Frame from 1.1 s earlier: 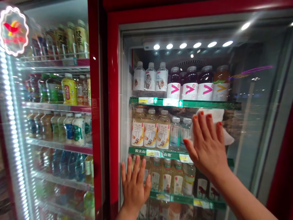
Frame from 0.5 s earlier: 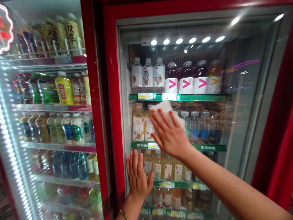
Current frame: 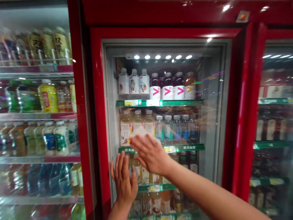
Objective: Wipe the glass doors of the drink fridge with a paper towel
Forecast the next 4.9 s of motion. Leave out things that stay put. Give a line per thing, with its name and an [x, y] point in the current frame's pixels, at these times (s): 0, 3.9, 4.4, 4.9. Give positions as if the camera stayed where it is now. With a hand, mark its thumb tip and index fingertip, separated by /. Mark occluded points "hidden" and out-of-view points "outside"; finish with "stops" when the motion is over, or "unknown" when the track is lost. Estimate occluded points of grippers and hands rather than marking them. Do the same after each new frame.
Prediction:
white paper towel: [143, 138] [74, 42] [91, 16] [88, 23]
right hand: [143, 156]/[136, 143] [10, 56]/[40, 8] outside/[71, 15] outside/[71, 13]

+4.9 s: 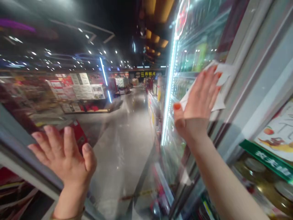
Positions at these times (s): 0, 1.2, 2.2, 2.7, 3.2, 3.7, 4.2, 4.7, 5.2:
white paper towel: [207, 89] [191, 102] [135, 36] [57, 86] [75, 145] [154, 138] [189, 128] [198, 124] [179, 96]
red-framed glass fridge door: [119, 113] [122, 110] [139, 114] [125, 113] [127, 113] [133, 116] [121, 113] [121, 112] [125, 114]
left hand: [92, 143]/[64, 127] [93, 142]/[76, 130] [92, 145]/[71, 135] [79, 166]/[35, 164] [75, 171]/[35, 173] [112, 133]/[98, 120] [122, 127]/[110, 112] [107, 139]/[94, 129] [110, 140]/[97, 130]
right hand: [171, 107]/[200, 77] [160, 115]/[178, 90] [107, 91]/[101, 36] [57, 130]/[23, 99] [79, 165]/[58, 157] [146, 144]/[142, 129] [165, 133]/[177, 118] [174, 133]/[190, 119] [154, 115]/[164, 91]

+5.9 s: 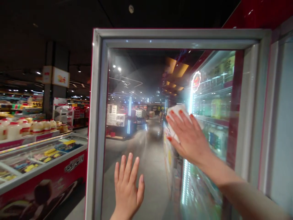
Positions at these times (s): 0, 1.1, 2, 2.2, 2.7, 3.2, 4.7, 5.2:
white paper towel: [178, 121] [122, 166] [166, 200] [224, 206] [226, 179] [195, 141] [171, 110] [189, 75]
red-framed glass fridge door: [168, 150] [171, 150] [153, 146] [154, 147] [152, 145] [152, 145] [162, 149] [161, 147]
left hand: [141, 175]/[138, 160] [133, 186]/[115, 179] [139, 173]/[136, 159] [139, 173]/[136, 160] [138, 174]/[135, 161] [139, 172]/[136, 160] [133, 150]/[129, 136] [132, 137]/[129, 121]
right hand: [163, 143]/[160, 125] [119, 184]/[112, 169] [161, 212]/[159, 188] [196, 206]/[212, 195] [199, 183]/[219, 173] [171, 155]/[183, 135] [161, 123]/[159, 104] [168, 93]/[171, 76]

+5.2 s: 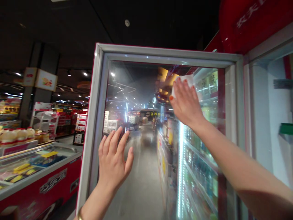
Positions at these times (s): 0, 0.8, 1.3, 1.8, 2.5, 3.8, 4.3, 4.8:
white paper towel: [184, 87] [204, 85] [139, 84] [115, 138] [226, 203] [202, 196] [213, 195] [221, 187]
red-framed glass fridge door: [160, 156] [160, 146] [165, 149] [167, 150] [161, 158] [150, 154] [148, 155] [159, 153]
left hand: [130, 146]/[128, 130] [136, 122]/[131, 104] [128, 145]/[120, 130] [121, 161]/[111, 141] [136, 193]/[135, 178] [133, 195]/[132, 176] [135, 193]/[134, 177] [134, 192]/[135, 178]
right hand: [165, 102]/[168, 86] [181, 91]/[190, 78] [128, 102]/[124, 87] [112, 154]/[92, 145] [201, 206]/[211, 192] [182, 199]/[189, 178] [187, 198]/[198, 182] [198, 190]/[215, 178]

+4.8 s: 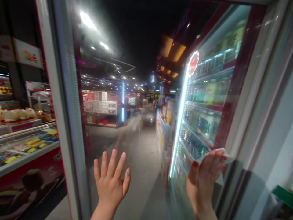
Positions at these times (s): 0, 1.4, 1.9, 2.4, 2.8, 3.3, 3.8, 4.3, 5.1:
white paper towel: [215, 164] [105, 141] [104, 164] [108, 162] [99, 157] [116, 143] [139, 151] [168, 169] [169, 148]
red-framed glass fridge door: [153, 131] [161, 139] [165, 129] [165, 129] [165, 129] [161, 129] [156, 128] [151, 126] [146, 124]
left hand: [126, 166]/[124, 156] [108, 182]/[90, 164] [110, 173]/[91, 163] [119, 168]/[98, 161] [117, 160]/[100, 151] [130, 150]/[117, 138] [148, 160]/[148, 145] [168, 181]/[179, 167] [169, 163]/[181, 148]
right hand: [190, 165]/[211, 156] [100, 166]/[84, 147] [194, 170]/[212, 159] [189, 171]/[205, 160] [187, 171]/[204, 159] [184, 178]/[196, 169] [182, 176]/[193, 167] [181, 176]/[193, 166] [186, 180]/[196, 171]

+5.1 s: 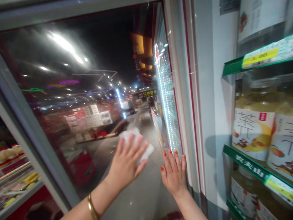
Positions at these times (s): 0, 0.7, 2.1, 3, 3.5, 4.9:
white paper towel: [136, 144] [168, 137] [103, 191] [126, 179] [132, 187] [162, 179]
red-framed glass fridge door: [114, 128] [102, 132] [129, 130] [134, 126] [135, 125] hidden
left hand: [140, 158]/[142, 142] [173, 161]/[179, 143] [121, 190]/[100, 184] [138, 187]/[127, 172] [144, 193]/[139, 178] [161, 184]/[168, 169]
right hand: [163, 167]/[164, 157] [177, 194]/[190, 171] [148, 170]/[153, 157] [149, 172]/[153, 161] [150, 175]/[152, 163] unknown

